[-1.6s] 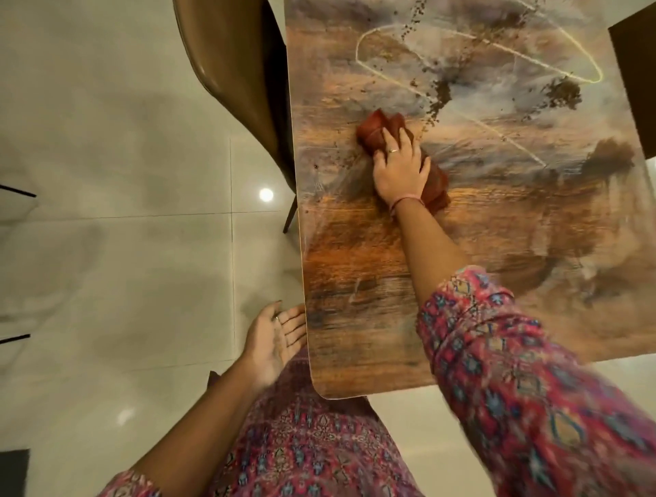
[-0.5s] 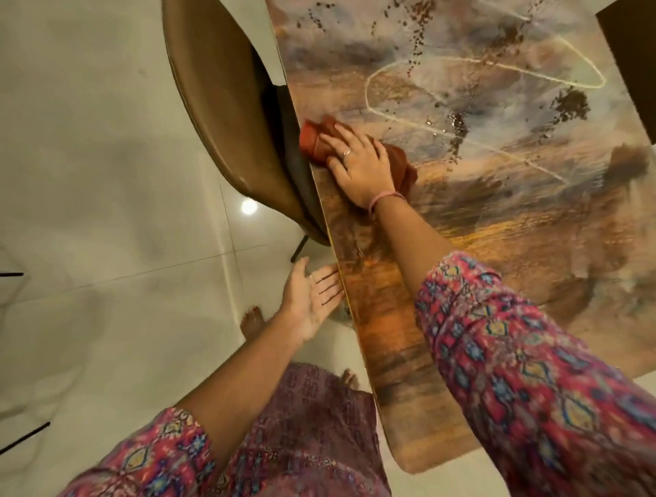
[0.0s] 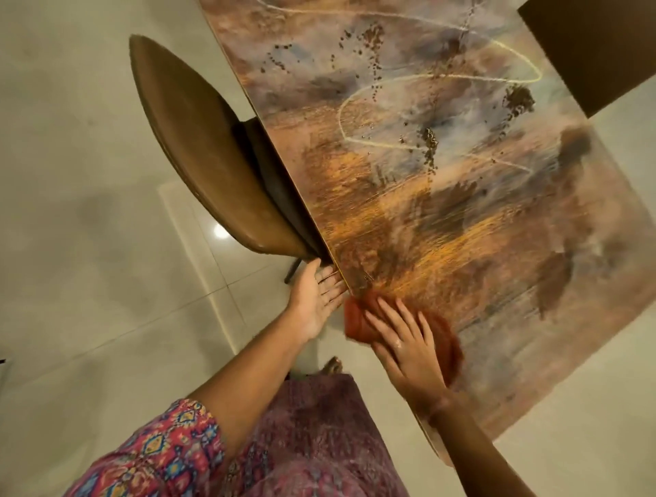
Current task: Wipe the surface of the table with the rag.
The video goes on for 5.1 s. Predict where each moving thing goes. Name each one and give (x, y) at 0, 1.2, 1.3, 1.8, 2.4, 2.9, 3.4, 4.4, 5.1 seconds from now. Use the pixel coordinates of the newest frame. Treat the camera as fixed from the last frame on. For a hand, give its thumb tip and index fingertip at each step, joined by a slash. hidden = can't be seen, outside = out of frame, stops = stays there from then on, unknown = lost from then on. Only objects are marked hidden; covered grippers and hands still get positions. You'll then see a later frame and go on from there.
folded red rag: (405, 334) (350, 229) (350, 223) (322, 162) (301, 162) (382, 171) (450, 171) (561, 185) (564, 146)
left hand: (320, 260)/(340, 267) (267, 151)/(299, 175) (264, 146)/(295, 173) (246, 125)/(282, 146) (240, 124)/(278, 145) (308, 160)/(284, 187) (379, 149)/(339, 114) (420, 177)/(428, 153) (424, 175)/(428, 147)
right hand: (377, 341)/(368, 311) (321, 233)/(312, 208) (325, 227)/(314, 204) (296, 159)/(298, 135) (271, 160)/(274, 138) (359, 165)/(371, 144) (432, 158)/(448, 145) (550, 167)/(563, 161) (553, 129)/(564, 124)

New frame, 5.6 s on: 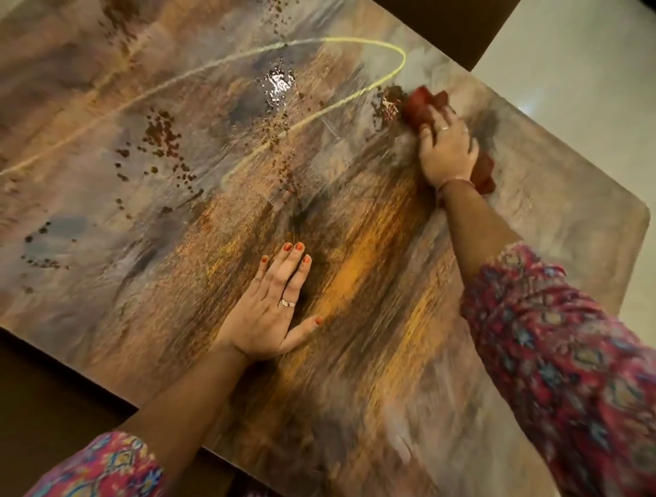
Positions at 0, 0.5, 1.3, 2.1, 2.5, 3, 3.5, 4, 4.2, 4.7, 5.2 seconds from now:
folded red rag: (447, 139) (455, 141) (333, 173) (334, 167) (457, 100) (485, 108) (466, 92) (433, 55) (387, 109) (406, 34) (384, 70)
left hand: (321, 314)/(307, 254) (321, 312)/(317, 268) (319, 310)/(316, 270) (332, 273)/(321, 239) (337, 241)/(317, 212) stops
right hand: (426, 126)/(433, 104) (435, 122)/(449, 103) (310, 186)/(291, 171) (306, 178)/(297, 149) (431, 82)/(445, 65) (464, 95)/(477, 78) (442, 66)/(454, 52) (417, 35)/(422, 22) (362, 103)/(363, 79) (385, 15)/outside (367, 54)/(363, 31)

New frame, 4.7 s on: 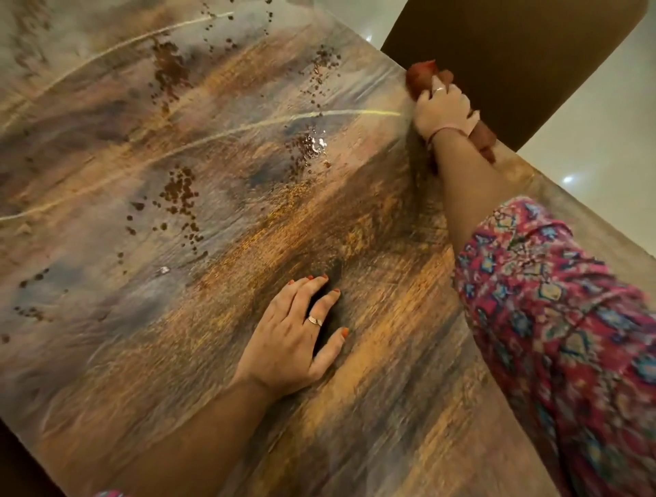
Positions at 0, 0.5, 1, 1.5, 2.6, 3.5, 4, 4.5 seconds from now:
folded red rag: (449, 112) (421, 145) (466, 168) (297, 185) (445, 120) (443, 231) (242, 264) (277, 253)
left hand: (341, 329)/(327, 296) (340, 329)/(329, 296) (343, 333)/(327, 296) (341, 331)/(329, 297) (340, 330)/(331, 294) (343, 330)/(334, 294) (153, 340)/(171, 319) outside
right hand: (427, 93)/(437, 79) (404, 129)/(403, 107) (443, 141)/(472, 121) (272, 193)/(251, 165) (432, 101)/(445, 84) (428, 207)/(449, 187) (208, 253)/(223, 216) (251, 234)/(280, 210)

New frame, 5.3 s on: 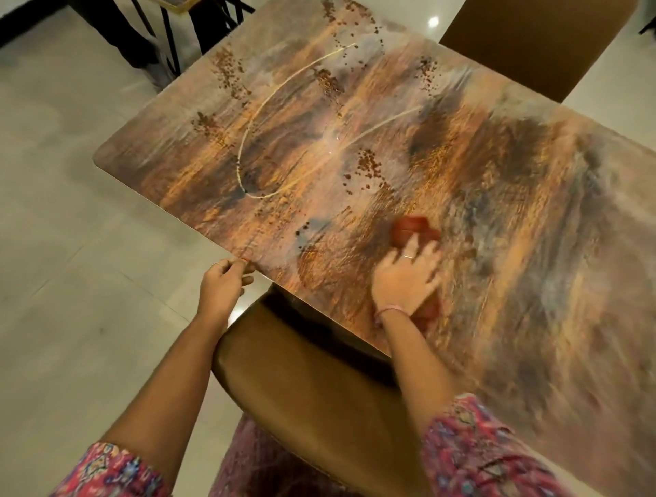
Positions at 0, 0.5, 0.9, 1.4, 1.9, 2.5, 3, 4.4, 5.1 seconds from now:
folded red rag: (415, 272) (427, 261) (235, 214) (317, 220) (375, 194) (374, 188) (236, 198) (171, 169) (368, 153)
left hand: (241, 257)/(250, 262) (211, 238)/(242, 241) (206, 234)/(232, 230) (209, 237)/(230, 231) (205, 238)/(228, 235) (204, 236)/(229, 243) (205, 230)/(229, 236) (205, 242)/(211, 237) (224, 216)/(238, 208)
right hand: (393, 255)/(416, 239) (414, 243)/(433, 229) (210, 208)/(229, 187) (306, 199)/(334, 197) (365, 175)/(388, 171) (361, 171)/(381, 163) (218, 204)/(219, 182) (143, 178)/(147, 157) (355, 132)/(382, 138)

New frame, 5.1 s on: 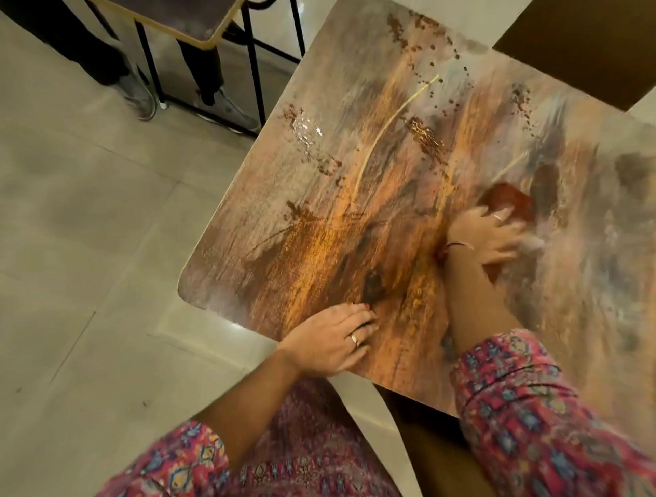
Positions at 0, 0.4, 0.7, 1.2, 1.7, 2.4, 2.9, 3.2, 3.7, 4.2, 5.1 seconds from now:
folded red rag: (496, 227) (256, 228) (474, 177) (259, 275) (523, 214) (337, 169) (267, 250) (307, 108) (263, 236) (251, 242) (225, 279)
left hand: (367, 344)/(370, 322) (364, 348)/(354, 344) (369, 341)/(377, 322) (362, 346)/(370, 326) (338, 327)/(351, 308) (222, 161)/(251, 177) (210, 164)/(244, 177) (202, 164)/(245, 183) (200, 157)/(245, 180) (205, 154)/(247, 178) (213, 140)/(250, 166)
right hand: (481, 206)/(507, 207) (237, 250)/(224, 222) (465, 163)/(479, 149) (250, 297)/(225, 281) (516, 198)/(536, 194) (315, 169)/(312, 146) (242, 265)/(234, 238) (289, 101)/(294, 83) (236, 246)/(233, 218) (227, 248)/(232, 216) (201, 301)/(193, 272)

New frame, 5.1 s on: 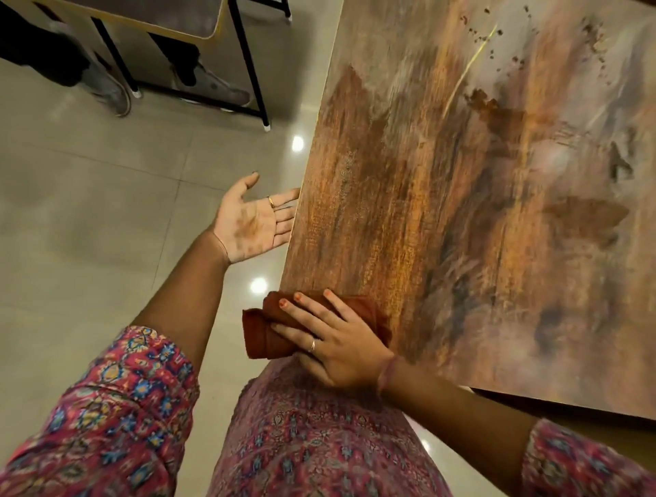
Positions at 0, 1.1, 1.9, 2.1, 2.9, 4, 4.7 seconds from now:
folded red rag: (315, 325) (465, 182) (384, 128) (541, 116) (355, 50) (359, 145) (385, 109)
left hand: (262, 175)/(308, 194) (320, 130)/(338, 154) (294, 111)/(316, 152) (290, 113)/(314, 157) (283, 118)/(324, 147) (292, 121)/(318, 142) (310, 113)/(313, 149)
right hand: (299, 355)/(280, 325) (443, 165)/(464, 142) (363, 130)/(361, 98) (529, 97)/(548, 79) (331, 49)/(335, 20) (331, 157)/(329, 121) (366, 116)/(357, 89)

